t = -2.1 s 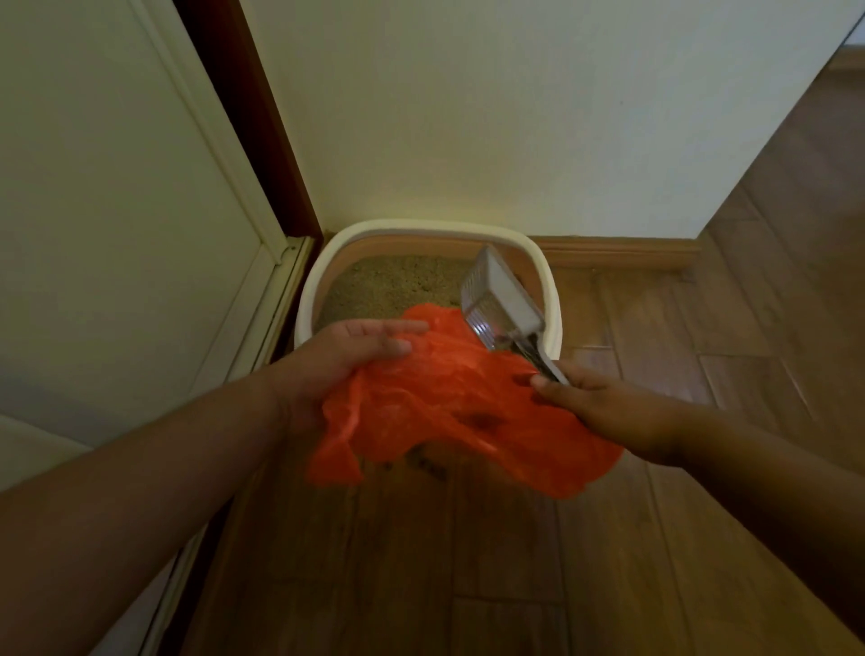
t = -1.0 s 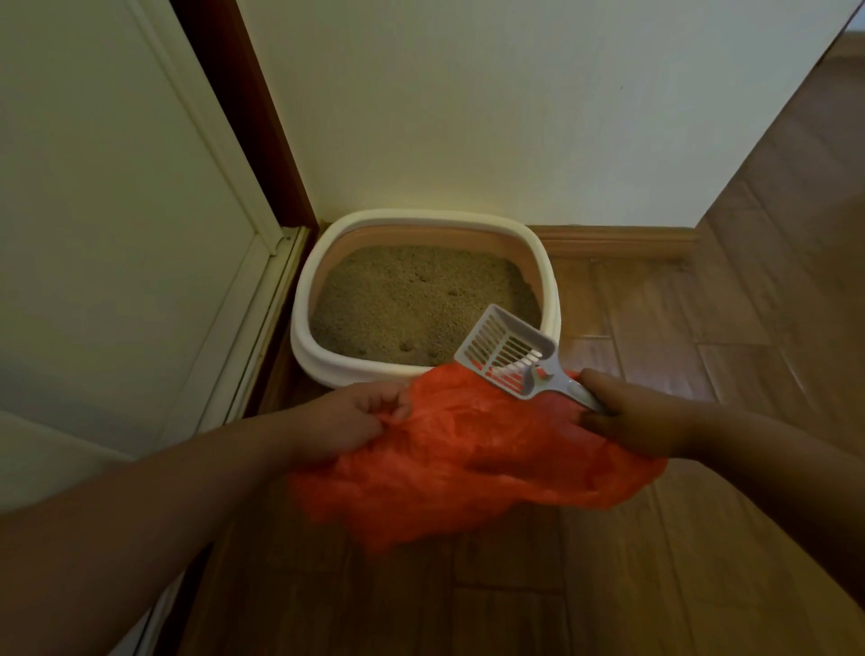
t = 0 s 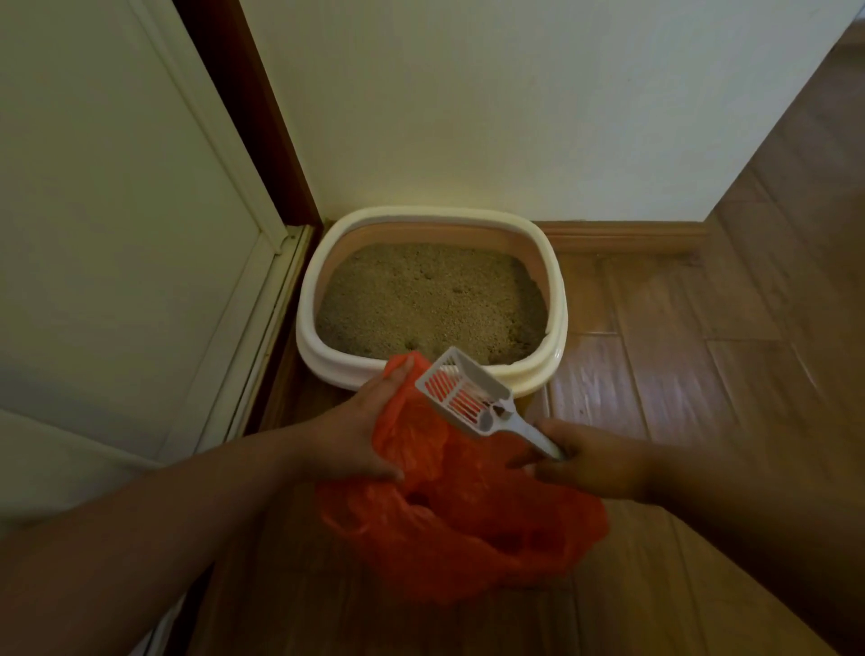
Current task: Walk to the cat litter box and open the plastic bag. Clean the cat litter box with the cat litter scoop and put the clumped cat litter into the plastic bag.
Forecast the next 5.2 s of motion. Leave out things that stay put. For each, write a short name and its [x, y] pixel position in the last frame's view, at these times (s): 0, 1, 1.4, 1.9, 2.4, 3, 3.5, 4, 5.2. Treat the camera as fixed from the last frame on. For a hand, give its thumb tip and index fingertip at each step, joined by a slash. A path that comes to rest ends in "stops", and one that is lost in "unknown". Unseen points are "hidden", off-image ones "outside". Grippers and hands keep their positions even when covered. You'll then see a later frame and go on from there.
red plastic bag: [459, 498] [450, 450] [467, 458] [448, 457] [444, 460] [438, 446] [419, 442] [444, 445] [443, 444]
gray slotted litter scoop: [480, 402] [459, 299] [482, 320] [505, 334] [491, 342] [433, 338] [393, 318] [435, 284] [448, 337]
left hand: [407, 480]/[410, 351] [380, 410]/[379, 334] [406, 400]/[402, 333] [374, 399]/[376, 329] [368, 408]/[376, 336] [353, 410]/[358, 339] [356, 414]/[354, 341] [363, 399]/[366, 318] [352, 384]/[358, 305]
right hand: [529, 466]/[511, 443] [495, 318]/[504, 291] [517, 319]/[517, 307] [537, 328]/[530, 315] [506, 339]/[510, 333] [448, 342]/[459, 343] [409, 329]/[418, 325] [464, 303]/[473, 299] [508, 332]/[497, 321]

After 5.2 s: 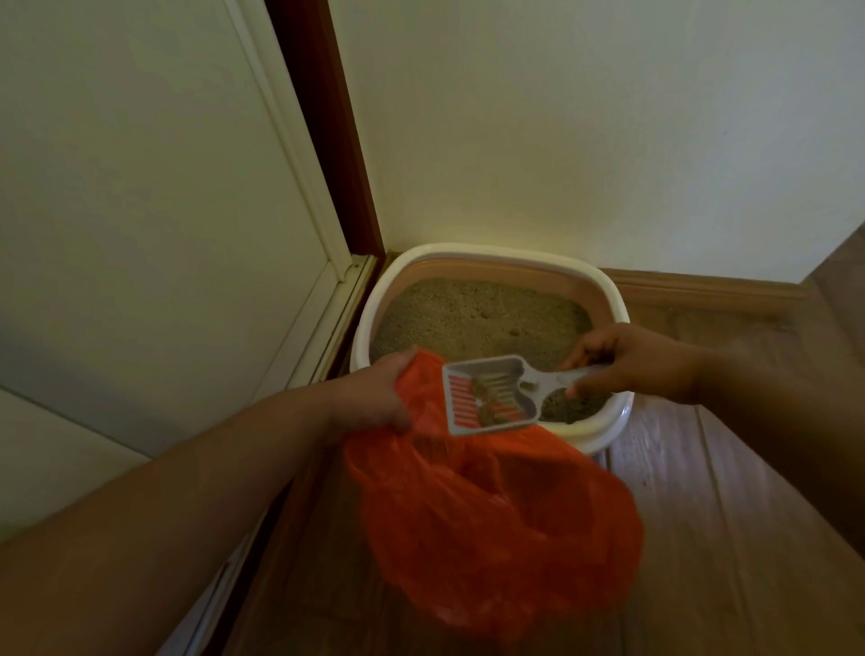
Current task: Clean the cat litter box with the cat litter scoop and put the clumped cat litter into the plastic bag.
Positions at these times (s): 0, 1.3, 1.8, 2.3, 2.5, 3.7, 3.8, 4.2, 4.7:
red plastic bag: [493, 507] [491, 508] [491, 502] [496, 488] [494, 479] [495, 493] [495, 496] [489, 503] [491, 505]
gray slotted litter scoop: [508, 391] [506, 367] [553, 345] [526, 336] [508, 328] [514, 321] [510, 332] [518, 336] [513, 409]
left hand: [404, 428]/[417, 345] [400, 438]/[418, 352] [409, 430]/[423, 351] [418, 426]/[425, 353] [415, 423]/[424, 352] [428, 425]/[434, 348] [421, 424]/[442, 343] [410, 428]/[448, 379] [411, 431]/[442, 349]
right hand: [576, 394]/[564, 380] [557, 363]/[556, 357] [578, 351]/[586, 346] [543, 338]/[559, 342] [521, 328]/[535, 338] [547, 345]/[552, 346] [551, 351]/[556, 349] [573, 358]/[569, 350] [571, 388]/[552, 379]

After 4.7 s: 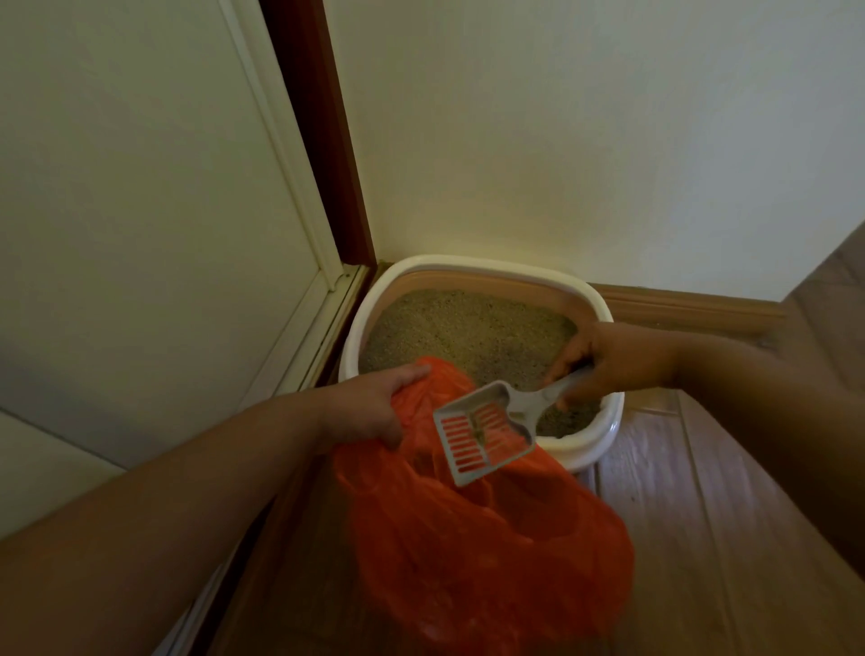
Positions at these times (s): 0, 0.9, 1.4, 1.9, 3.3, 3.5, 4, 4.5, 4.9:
red plastic bag: [480, 521] [478, 521] [482, 519] [479, 514] [479, 510] [479, 511] [478, 508] [475, 501] [465, 493]
gray slotted litter scoop: [503, 422] [491, 447] [516, 376] [576, 374] [588, 379] [587, 381] [570, 395] [474, 393] [432, 385]
left hand: [399, 444]/[433, 360] [397, 440]/[444, 364] [398, 443]/[433, 364] [397, 444]/[429, 370] [398, 452]/[432, 380] [400, 451]/[432, 380] [396, 449]/[430, 380] [391, 450]/[430, 391] [390, 447]/[419, 396]
right hand: [561, 402]/[542, 392] [529, 413]/[509, 410] [568, 351]/[550, 337] [603, 358]/[598, 347] [612, 368]/[602, 353] [615, 372]/[598, 360] [597, 389]/[583, 377] [495, 399]/[489, 389] [449, 398]/[449, 385]

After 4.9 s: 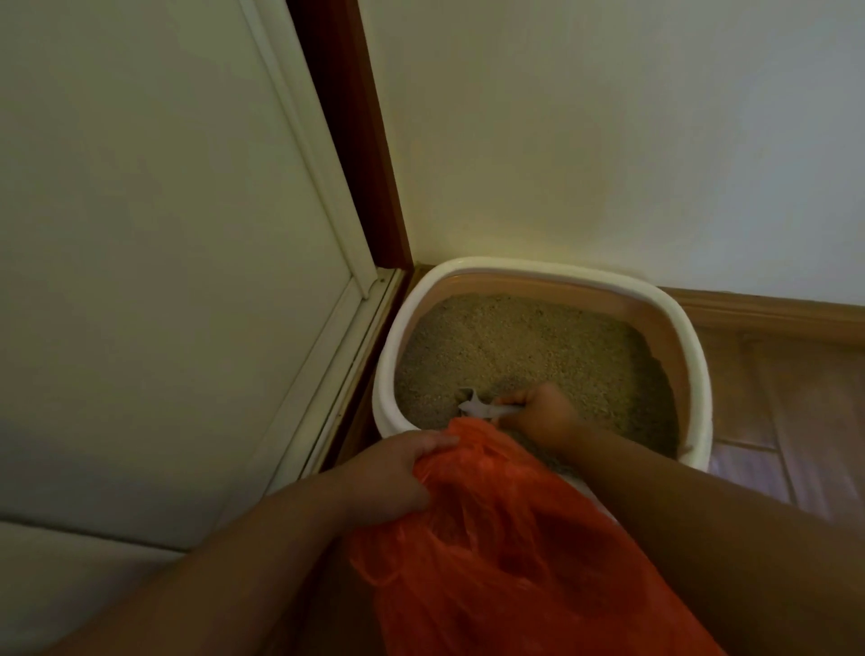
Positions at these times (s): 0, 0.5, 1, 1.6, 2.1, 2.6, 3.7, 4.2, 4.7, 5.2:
red plastic bag: [520, 557] [532, 555] [548, 569] [538, 571] [543, 589] [540, 593] [550, 602] [549, 599] stops
gray slotted litter scoop: [476, 408] [516, 372] [573, 369] [567, 369] [577, 366] [567, 378] [546, 521] [542, 513] [541, 505] [541, 491]
left hand: [430, 495]/[464, 432] [442, 483]/[466, 408] [476, 481]/[491, 390] [458, 482]/[473, 390] [466, 507]/[504, 445] [444, 545]/[472, 422] [441, 533]/[478, 403] [439, 531]/[477, 400] [476, 533]/[480, 395] [465, 500]/[477, 389]
right hand: [496, 425]/[495, 408] [562, 395]/[559, 372] [633, 404]/[625, 380] [634, 398]/[625, 373] [649, 396]/[635, 370] [650, 404]/[629, 374] [592, 484]/[562, 467] [588, 480]/[563, 462] [585, 475]/[557, 457] [590, 463]/[564, 445]

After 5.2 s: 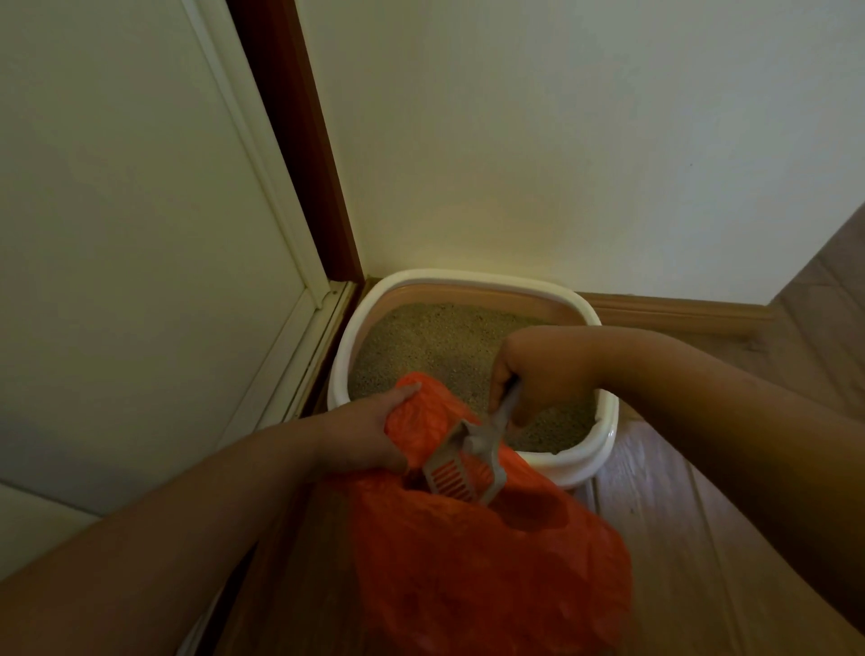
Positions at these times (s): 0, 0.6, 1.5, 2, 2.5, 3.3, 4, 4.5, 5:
red plastic bag: [484, 541] [473, 553] [478, 554] [473, 548] [472, 543] [465, 534] [458, 522] [473, 530] [480, 538]
gray slotted litter scoop: [473, 453] [490, 375] [507, 393] [480, 418] [502, 419] [419, 419] [395, 385] [456, 349] [481, 348]
left hand: [411, 468]/[420, 376] [392, 496]/[410, 478] [413, 469]/[432, 434] [410, 467]/[430, 432] [406, 463]/[426, 436] [400, 468]/[420, 433] [388, 465]/[409, 430] [411, 462]/[429, 424] [422, 459]/[440, 425]
right hand: [511, 425]/[491, 414] [537, 374]/[529, 361] [542, 388]/[531, 379] [514, 409]/[501, 403] [535, 405]/[519, 398] [436, 425]/[434, 427] [435, 402]/[431, 388] [500, 371]/[495, 354] [535, 369]/[526, 352]

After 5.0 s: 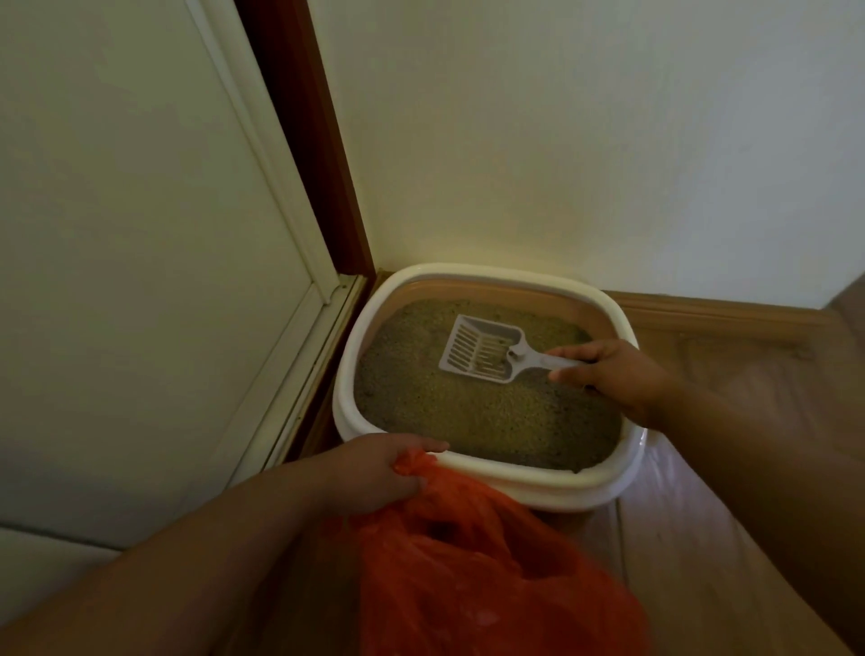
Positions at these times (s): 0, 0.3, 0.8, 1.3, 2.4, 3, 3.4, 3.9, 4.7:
red plastic bag: [491, 568] [492, 574] [487, 573] [477, 562] [478, 556] [486, 572] [478, 573] [478, 588] [482, 591]
gray slotted litter scoop: [497, 353] [524, 347] [494, 387] [423, 406] [446, 345] [505, 363] [514, 357] [497, 454] [478, 487]
left hand: [429, 476]/[450, 438] [430, 471]/[453, 437] [415, 481]/[426, 440] [399, 476]/[414, 441] [414, 469]/[428, 434] [408, 489]/[440, 450] [383, 532]/[425, 422] [386, 534]/[421, 399] [391, 545]/[429, 401]
right hand: [556, 378]/[547, 358] [582, 376]/[573, 355] [547, 397]/[539, 381] [458, 412]/[461, 414] [492, 367]/[488, 350] [568, 382]/[556, 360] [575, 383]/[565, 359] [566, 426]/[535, 410] [523, 449]/[493, 433]

